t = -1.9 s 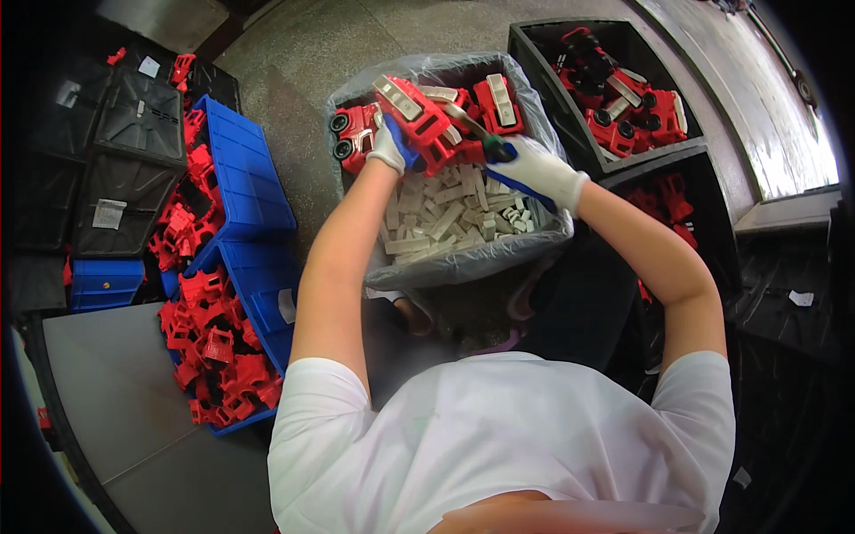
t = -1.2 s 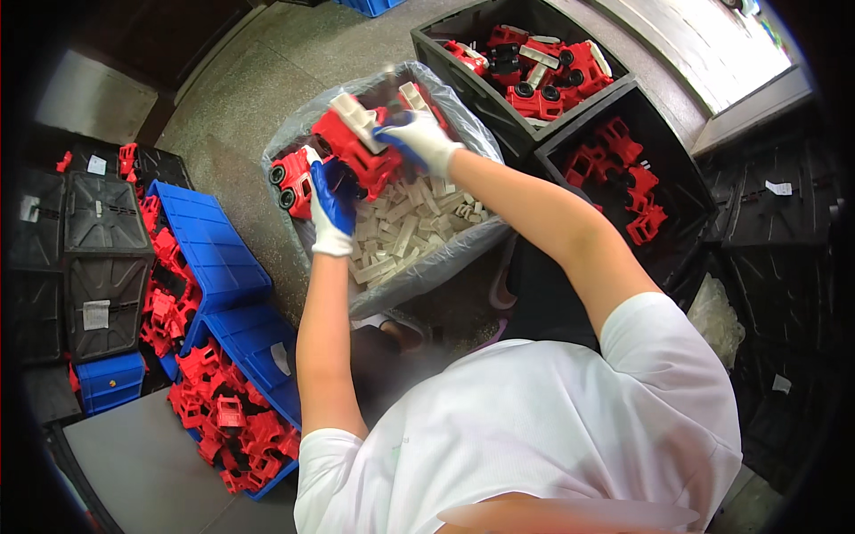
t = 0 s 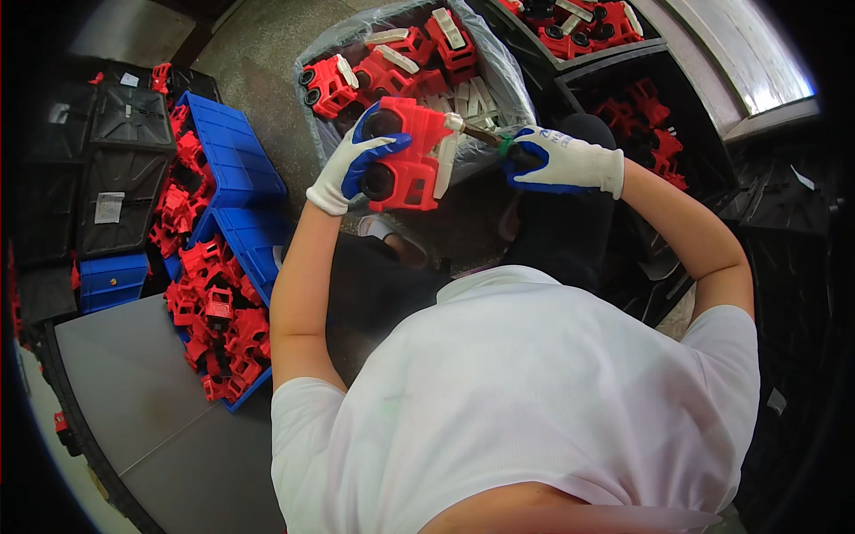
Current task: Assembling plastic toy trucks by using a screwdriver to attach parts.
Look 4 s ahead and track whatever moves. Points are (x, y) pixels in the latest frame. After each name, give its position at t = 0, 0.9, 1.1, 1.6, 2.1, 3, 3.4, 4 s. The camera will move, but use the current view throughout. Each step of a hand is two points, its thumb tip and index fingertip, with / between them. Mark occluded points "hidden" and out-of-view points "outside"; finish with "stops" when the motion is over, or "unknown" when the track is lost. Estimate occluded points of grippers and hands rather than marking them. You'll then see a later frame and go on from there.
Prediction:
green-handled pliers: (500, 142) (493, 138) (477, 151) (505, 148) (497, 175) (501, 55) (481, 83) (469, 99)
red toy fire truck: (407, 154) (407, 134) (404, 157) (378, 120) (400, 128) (565, 26) stops
red toy fire truck: (329, 84) (329, 84) (329, 84) (329, 84) (329, 84) (331, 76) (335, 71) (369, 79)
left hand: (400, 139)/(401, 106) (363, 147)/(370, 121) (395, 171)/(411, 133) (324, 117)/(349, 97) (365, 147)/(364, 112) (369, 91)/(360, 71) (302, 90)/(325, 71) (350, 96)/(349, 86)
right hand: (516, 176)/(511, 144) (513, 168)/(505, 147) (512, 150)/(499, 143) (538, 185)/(520, 150) (523, 210)/(509, 178) (501, 70)/(492, 79) (467, 106)/(469, 111) (472, 128)/(478, 110)

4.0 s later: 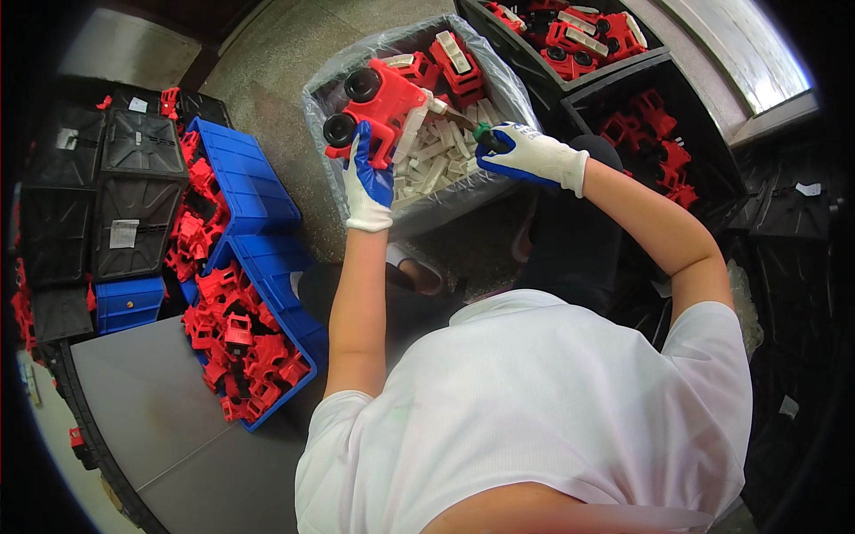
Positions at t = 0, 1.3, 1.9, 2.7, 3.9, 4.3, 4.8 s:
green-handled pliers: (478, 131) (508, 146) (522, 144) (504, 191) (513, 107) (509, 117) (500, 147)
red toy fire truck: (378, 113) (408, 168) (385, 149) (389, 159) (455, 51) (453, 56) (459, 73)
left hand: (361, 131)/(359, 119) (367, 150)/(393, 131) (340, 143)/(359, 124) (350, 140)/(363, 123) (439, 52)/(440, 44) (435, 57)/(438, 51) (436, 79)/(438, 70)
right hand: (482, 162)/(487, 141) (536, 143)/(525, 133) (556, 175)/(536, 143) (529, 221)/(511, 185) (512, 123)/(518, 125) (507, 135)/(514, 136) (499, 169)/(505, 158)

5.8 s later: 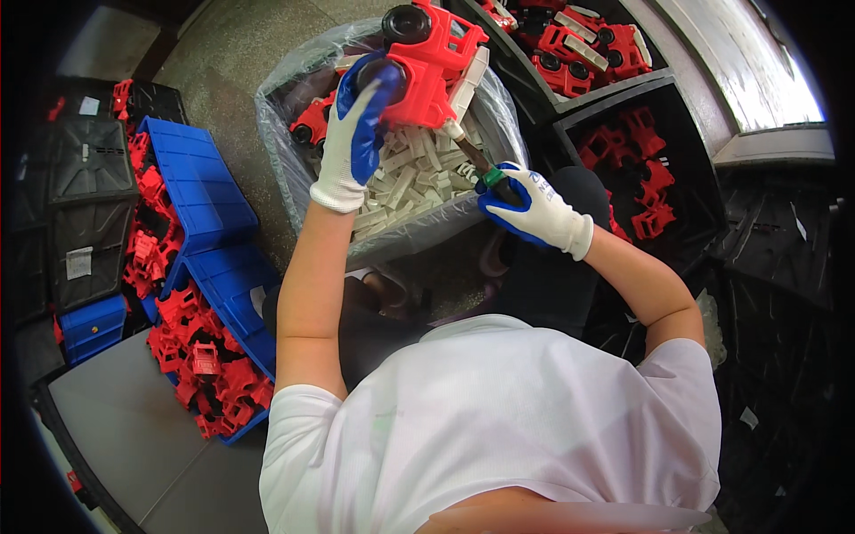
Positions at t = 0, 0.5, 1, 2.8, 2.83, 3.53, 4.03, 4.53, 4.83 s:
green-handled pliers: (488, 175) (523, 80) (506, 105) (500, 224) (499, 223) (477, 249) (509, 247) (498, 251) (493, 257)
red toy fire truck: (427, 67) (599, 45) stops
red toy fire truck: hidden (428, 68) (425, 73) (398, 220) (398, 220) (420, 226) (376, 167) (389, 155) (397, 153)
left hand: (392, 95)/(390, 66) (433, 63)/(438, 66) (431, 70)/(422, 72) (387, 253)/(379, 215) (390, 255)/(382, 216) (361, 221)/(421, 218) (334, 235)/(324, 180) (354, 240)/(318, 175) (362, 256)/(320, 173)
right hand: (490, 206)/(495, 171) (526, 89)/(513, 98) (496, 119)/(497, 125) (519, 260)/(514, 228) (519, 260)/(513, 229) (512, 256)/(503, 242) (526, 291)/(518, 252) (510, 291)/(510, 249) (505, 298)/(500, 264)

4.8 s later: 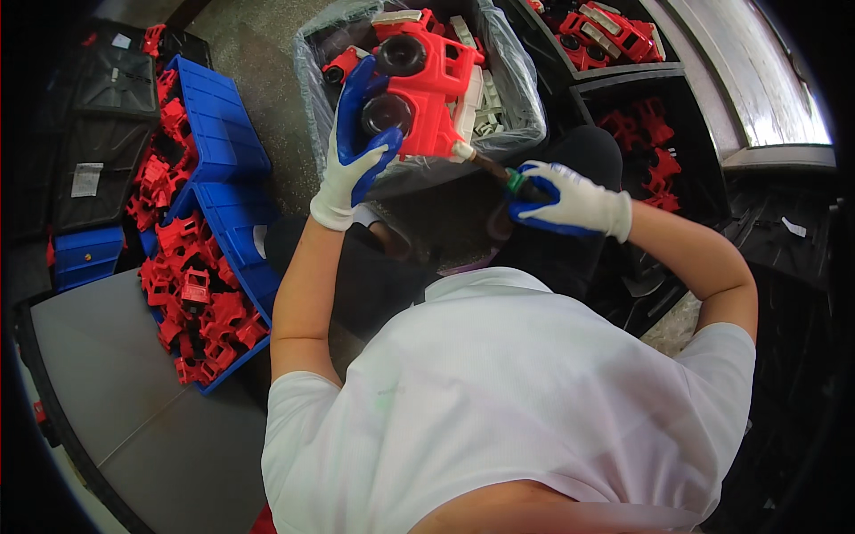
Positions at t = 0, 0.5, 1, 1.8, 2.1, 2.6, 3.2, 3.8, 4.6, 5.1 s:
green-handled pliers: (509, 178) (485, 174) (478, 201) (551, 54) (500, 69) (506, 71) (495, 83) (454, 148) (480, 184) (480, 191)
red toy fire truck: (423, 96) (423, 104) (433, 136) outside stops
red toy fire truck: (405, 23) (405, 23) (405, 23) (405, 23) (405, 23) (440, 25) (423, 40) (370, 190) (380, 159) (421, 104)
left hand: (392, 136)/(365, 65) (382, 115)/(375, 67) (393, 137)/(391, 96) (355, 81)/(362, 71) (383, 34)/(383, 44) (423, 29)/(410, 18) (412, 44)/(410, 20) (367, 181)/(368, 150) (363, 177)/(376, 122) (405, 143)/(429, 112)
right hand: (519, 216)/(515, 187) (493, 203)/(481, 195) (479, 233)/(469, 220) (552, 53)/(533, 54) (505, 71)/(487, 82) (503, 79)/(490, 84) (485, 106)/(481, 92) (474, 178)/(467, 154) (487, 212)/(485, 188) (486, 212)/(472, 218)

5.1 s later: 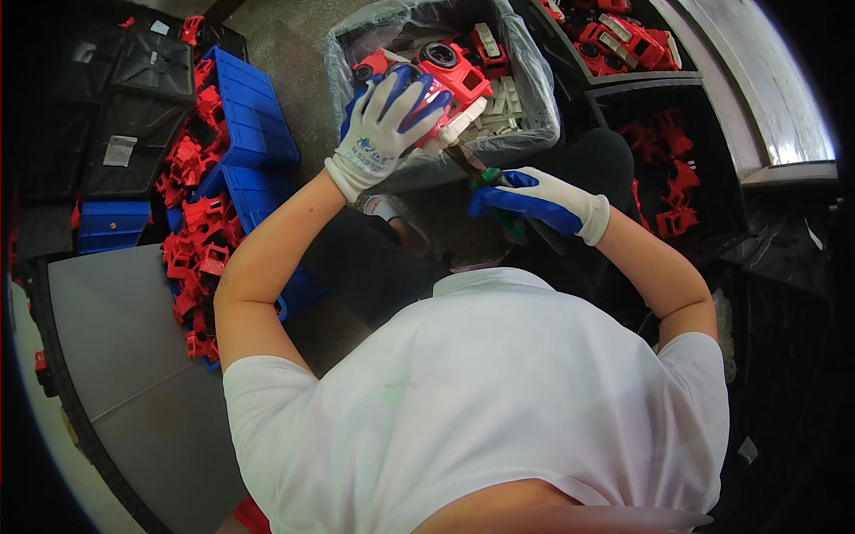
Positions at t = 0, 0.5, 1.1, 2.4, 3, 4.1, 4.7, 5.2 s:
green-handled pliers: (485, 176) (491, 198) (504, 220) (521, 88) (484, 136) (489, 160) (513, 161) (485, 166)
red toy fire truck: (436, 96) (449, 114) (474, 141) (570, 0) stops
red toy fire truck: hidden hidden hidden (448, 73) (400, 138) (409, 145) (440, 127) (431, 89)
left hand: (420, 132)/(442, 102) (412, 120)/(415, 96) (443, 146)/(451, 128) (450, 82)/(446, 51) (403, 114)/(411, 102) (373, 102)/(402, 118) (411, 129)/(408, 97) (413, 114)/(382, 75)
right hand: (489, 195)/(477, 203) (492, 229)/(496, 202) (504, 254)/(507, 230) (521, 95)/(506, 106) (494, 164)/(494, 146) (508, 186)/(508, 163) (525, 190)/(526, 165) (487, 199)/(494, 191)

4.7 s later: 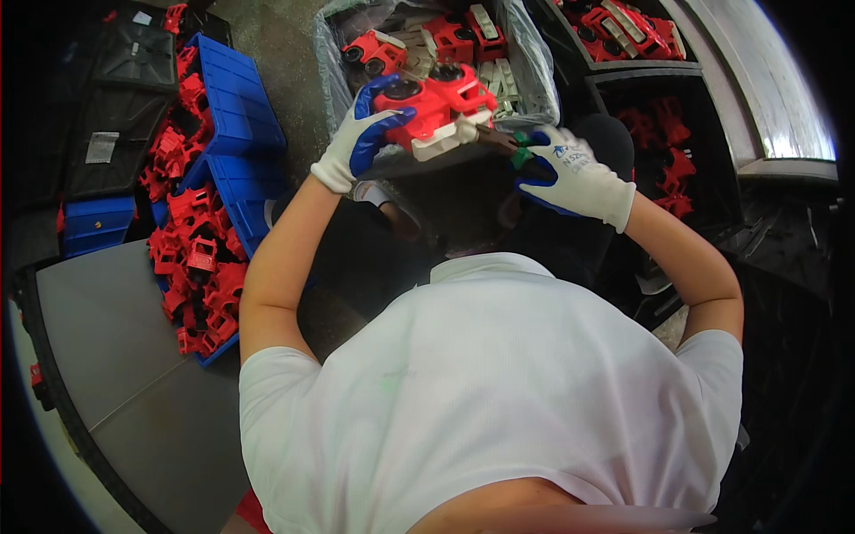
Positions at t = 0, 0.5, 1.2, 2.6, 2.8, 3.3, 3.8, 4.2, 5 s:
green-handled pliers: (513, 147) (484, 152) (472, 149) (486, 65) (481, 73) (490, 107) (497, 166) (497, 168) (546, 184)
red toy fire truck: (436, 111) (427, 72) (436, 71) outside outside outside hidden hidden hidden
red toy fire truck: (449, 39) hidden hidden (413, 26) (406, 30) (407, 46) (414, 147) (415, 146) (429, 149)
left hand: (406, 113)/(402, 79) (409, 98)/(375, 57) (425, 95)/(388, 54) (413, 54)/(388, 22) (387, 65)/(377, 32) (391, 106)/(402, 66) (419, 130)/(415, 95) (406, 133)/(405, 85) (392, 172)/(404, 149)
right hand: (526, 177)/(526, 151) (487, 187)/(492, 178) (468, 177)/(477, 168) (486, 79)/(477, 89) (482, 89)/(476, 110) (490, 124)/(484, 143) (500, 200)/(499, 176) (509, 197)/(507, 170) (567, 221)/(556, 221)

